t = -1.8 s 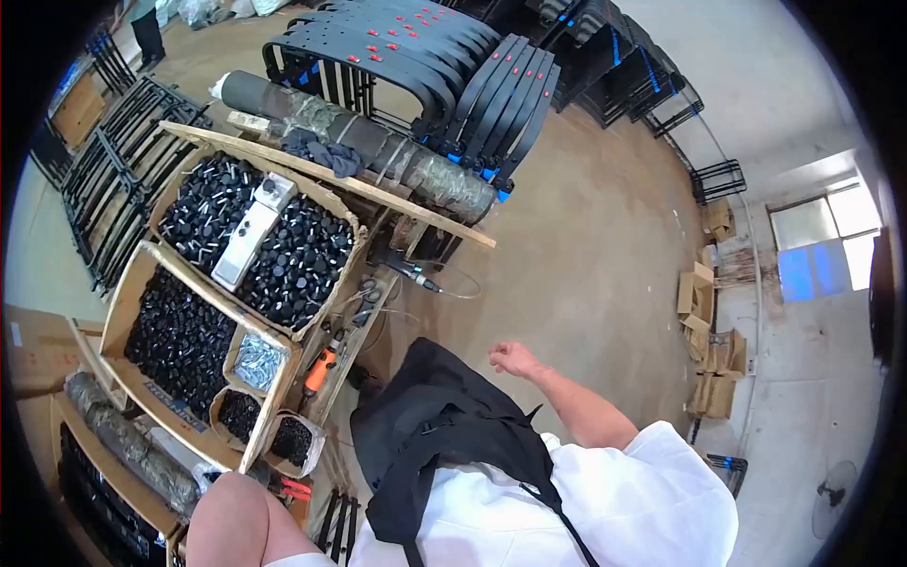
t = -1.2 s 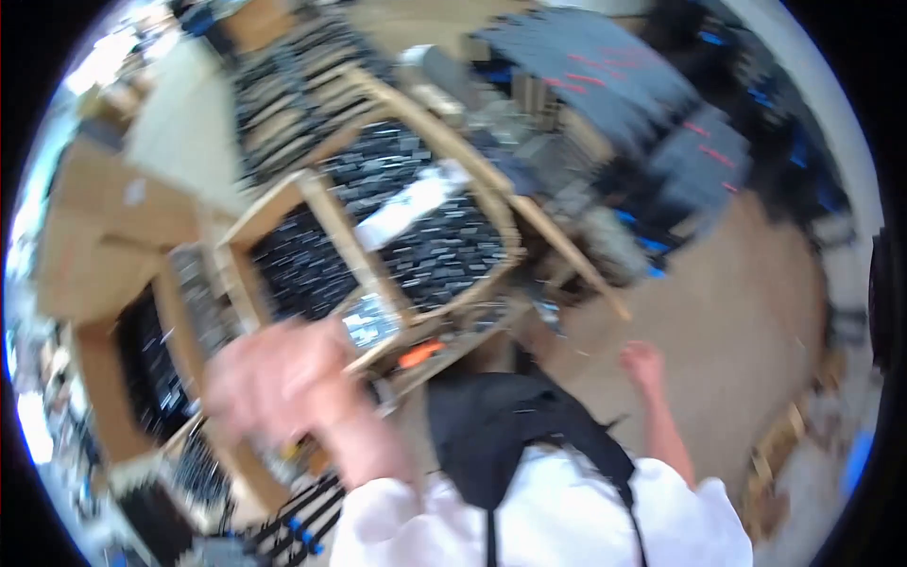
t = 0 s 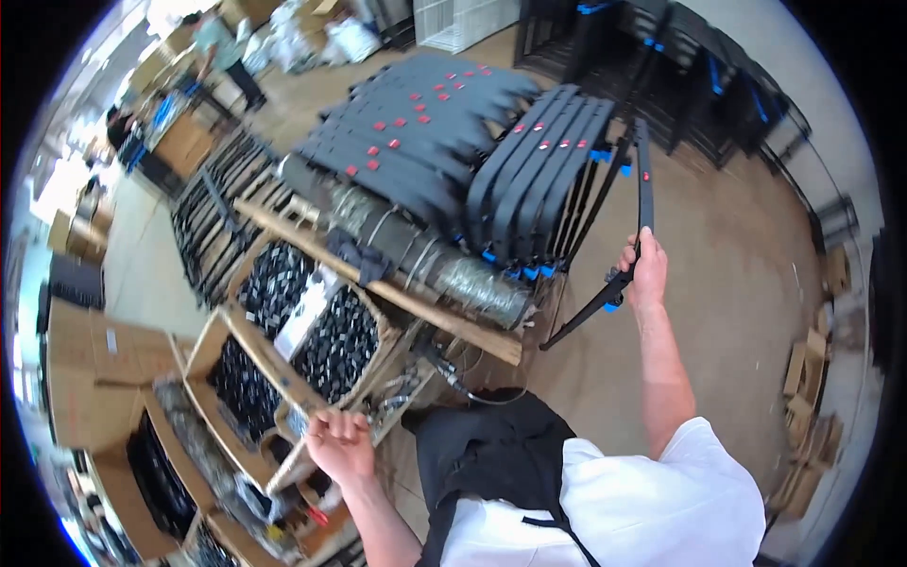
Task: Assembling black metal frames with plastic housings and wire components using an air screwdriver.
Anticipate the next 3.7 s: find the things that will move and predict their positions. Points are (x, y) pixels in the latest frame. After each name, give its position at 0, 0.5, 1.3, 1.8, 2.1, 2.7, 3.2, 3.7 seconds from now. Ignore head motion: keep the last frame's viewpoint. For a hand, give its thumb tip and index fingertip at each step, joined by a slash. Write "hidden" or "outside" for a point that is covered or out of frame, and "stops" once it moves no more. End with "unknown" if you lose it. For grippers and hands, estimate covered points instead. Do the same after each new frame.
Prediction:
black metal frame with blue tape: (643, 220) (642, 289) (620, 313) (547, 71) (266, 97) (165, 356) (197, 361) (231, 331)
left hand: (313, 418)/(325, 424) (596, 352)/(593, 342) (614, 382)/(602, 386) (394, 424)/(395, 422) (262, 431)/(271, 434) (258, 519)/(267, 523) (258, 522)/(255, 525) (254, 526)/(253, 529)
right hand: (644, 231)/(629, 243) (630, 359)/(608, 374) (517, 393)/(506, 403) (620, 346)/(604, 354) (712, 246)/(692, 233) (374, 296)/(371, 298) (421, 330)/(419, 335) (423, 385)/(419, 374)

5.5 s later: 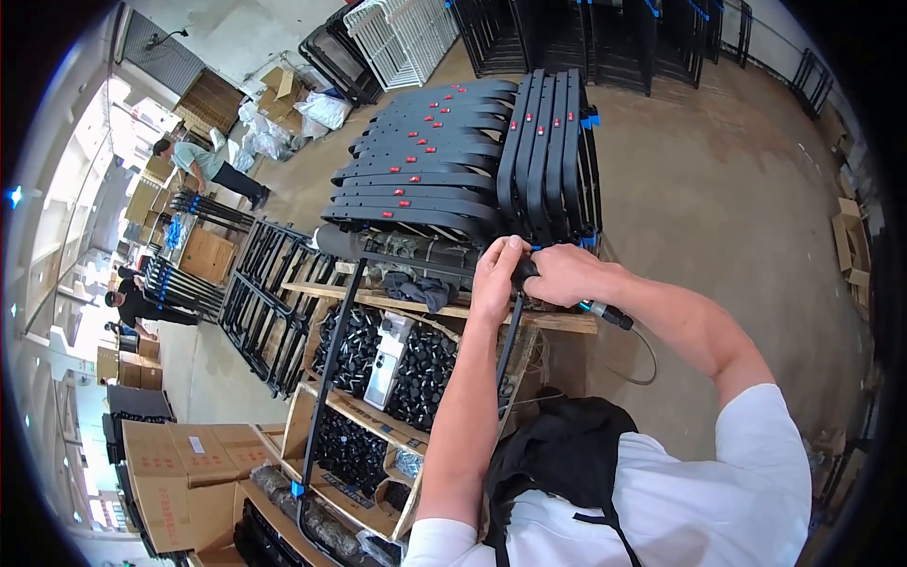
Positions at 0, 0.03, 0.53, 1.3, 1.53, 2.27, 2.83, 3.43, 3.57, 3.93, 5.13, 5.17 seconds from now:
air screwdriver: (560, 288) (560, 288) (558, 290) (574, 276) (562, 274) (357, 236) (367, 238) (371, 239) (369, 238) (364, 227) (324, 369) (325, 369)
left hand: (515, 238)/(530, 247) (515, 238)/(530, 248) (513, 243)/(526, 253) (529, 234)/(541, 247) (524, 242)/(533, 249) (315, 217)/(324, 220) (322, 221)/(331, 224) (325, 223)/(335, 225) (325, 222)/(334, 224) (316, 224)/(323, 227) (274, 376)/(284, 375) (274, 377)/(284, 375)
right hand: (538, 285)/(559, 292) (539, 285)/(560, 293) (535, 287)/(557, 299) (547, 296)/(556, 297) (532, 298)/(543, 294) (335, 243)/(347, 241) (341, 244)/(356, 243) (352, 250)/(358, 249) (352, 249)/(358, 249) (342, 250)/(348, 244) (300, 393)/(312, 385) (301, 393)/(313, 385)

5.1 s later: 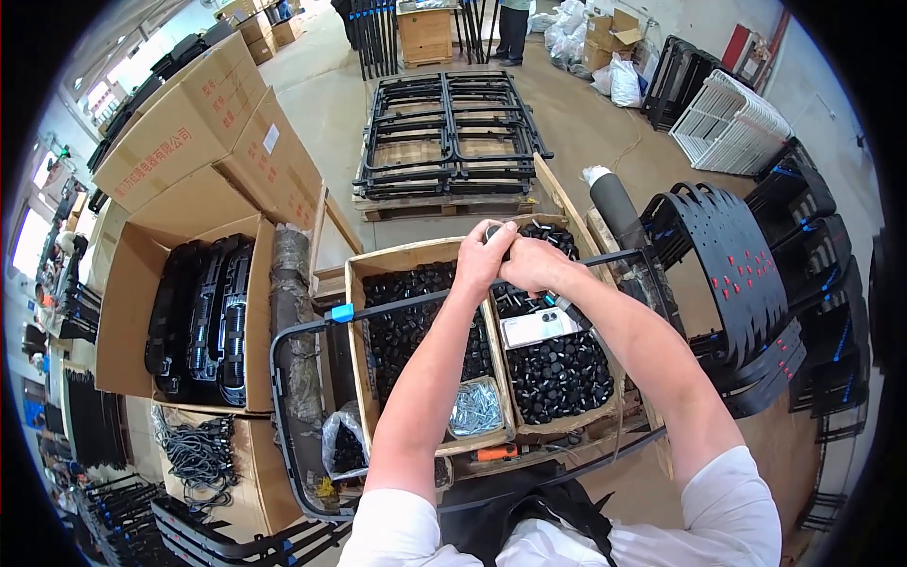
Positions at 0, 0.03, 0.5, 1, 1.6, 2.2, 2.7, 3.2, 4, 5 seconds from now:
air screwdriver: (522, 269) (522, 269) (523, 274) (525, 265) (578, 461) (579, 506) (575, 513) (580, 513) (442, 452) (364, 385)
left hand: (511, 226)/(511, 235) (510, 227)/(510, 235) (513, 233)/(511, 239) (518, 223)/(518, 229) (581, 429)/(576, 428) (583, 483)/(576, 478) (579, 497)/(571, 488) (579, 500)/(571, 490) (425, 426)/(441, 432) (360, 369)/(364, 378)
right hand: (509, 270)/(517, 275) (509, 271)/(517, 276) (504, 279)/(508, 284) (512, 276)/(514, 276) (573, 473)/(586, 465) (574, 514)/(585, 502) (569, 523)/(575, 507) (566, 524)/(569, 507) (464, 477)/(454, 443) (384, 410)/(375, 372)

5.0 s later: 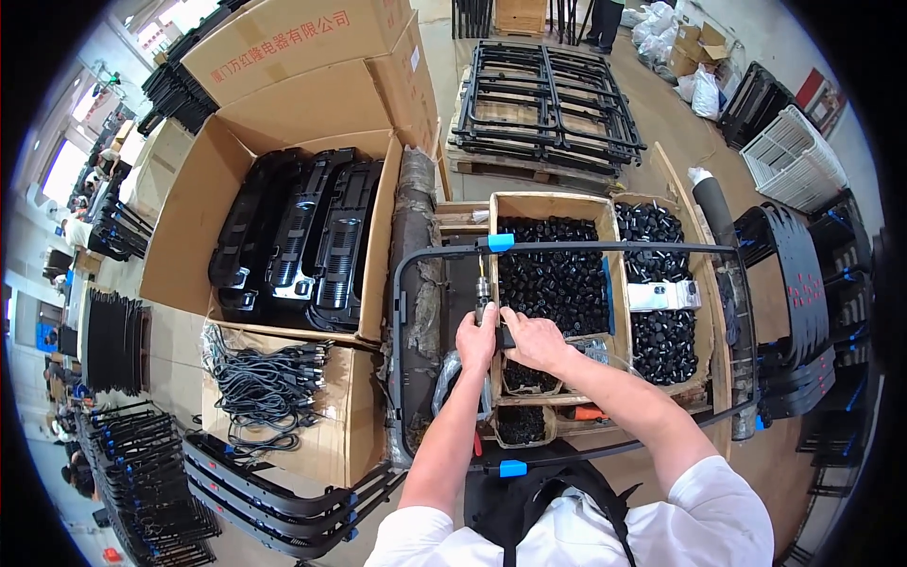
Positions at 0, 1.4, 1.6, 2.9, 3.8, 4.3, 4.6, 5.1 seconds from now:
air screwdriver: (490, 323) (484, 313) (483, 313) (505, 322) (506, 312) (507, 312) (508, 314) (509, 324)
left hand: (490, 305)/(485, 318) (491, 294)/(472, 304) (491, 296)/(470, 305) unknown
right hand: (509, 352)/(508, 311) (501, 342)/(502, 318) (501, 344)/(502, 319) (521, 351)/(525, 314) (520, 340)/(525, 304) (522, 342)/(520, 315) (523, 345)/(520, 317) (525, 356)/(523, 325)

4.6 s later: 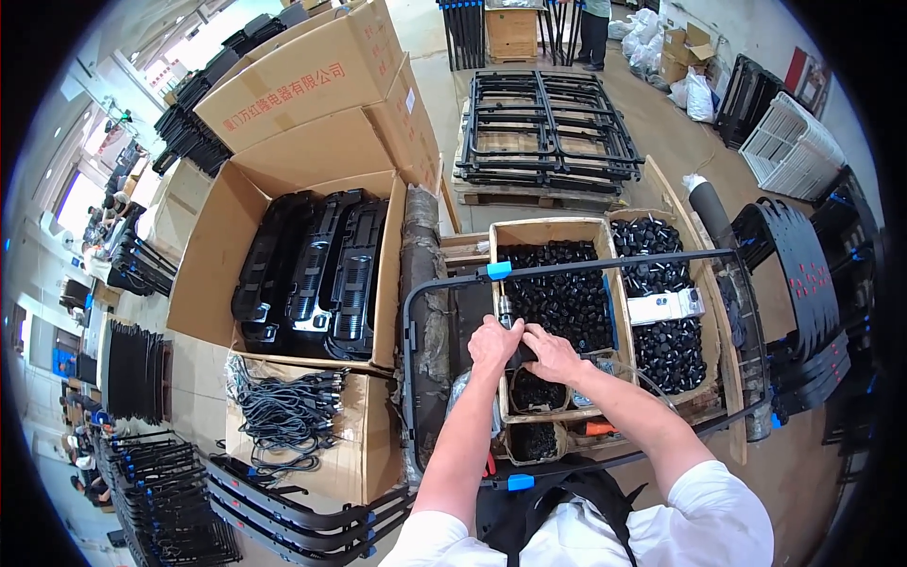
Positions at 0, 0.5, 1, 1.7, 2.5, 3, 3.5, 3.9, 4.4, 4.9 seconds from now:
air screwdriver: (513, 337) (514, 347) (539, 468) (507, 517) (502, 513) (502, 508) (501, 513) (513, 517) (519, 513) (520, 508)
left hand: (522, 322)/(492, 328) (525, 333)/(495, 336) (549, 461)/(533, 457) (511, 505)/(507, 509) (507, 501)/(496, 502) (507, 496)/(496, 498) (506, 501)/(496, 503) (518, 509)/(509, 509) (525, 503)/(514, 503) (526, 496)/(513, 496)
right hand: (529, 365)/(524, 339) (531, 376)/(527, 347) (555, 501)/(554, 471) (527, 540)/(523, 513) (518, 539)/(519, 507) (517, 536)/(517, 514) (518, 539)/(517, 523) (528, 544)/(530, 521) (533, 540)/(538, 509) (535, 535)/(540, 503)

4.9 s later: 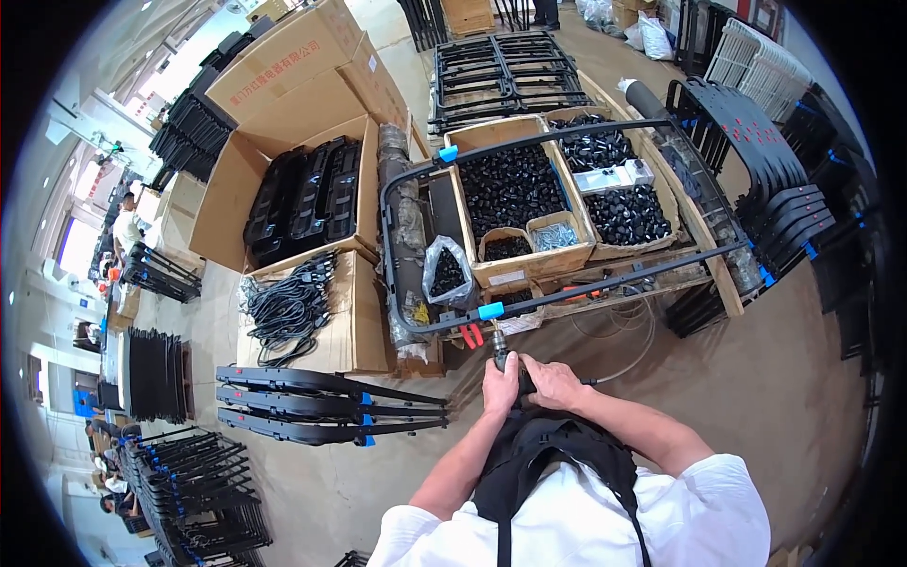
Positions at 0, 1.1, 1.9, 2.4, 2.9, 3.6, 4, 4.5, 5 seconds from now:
air screwdriver: (507, 364) (516, 383) (667, 283) (696, 264) stops
black threaded knob: hidden hidden (612, 225) (605, 216) (656, 120) (657, 122) stops
black threaded knob: hidden hidden hidden hidden (625, 234) (715, 242) (743, 258) (743, 251) (735, 251)
left hand: (512, 354)/(503, 364) (519, 374)/(515, 380) (619, 233)/(611, 227) (610, 218)/(603, 215) (657, 123)/(656, 118) (655, 125)/(662, 119) stops
right hand: (530, 398)/(526, 358) (539, 411)/(532, 385) (666, 296)/(678, 281) (679, 307)/(679, 313) (626, 245)/(626, 243) (717, 248)/(716, 242) (742, 264)/(747, 256) (741, 259)/(743, 248) (733, 250)/(738, 257)

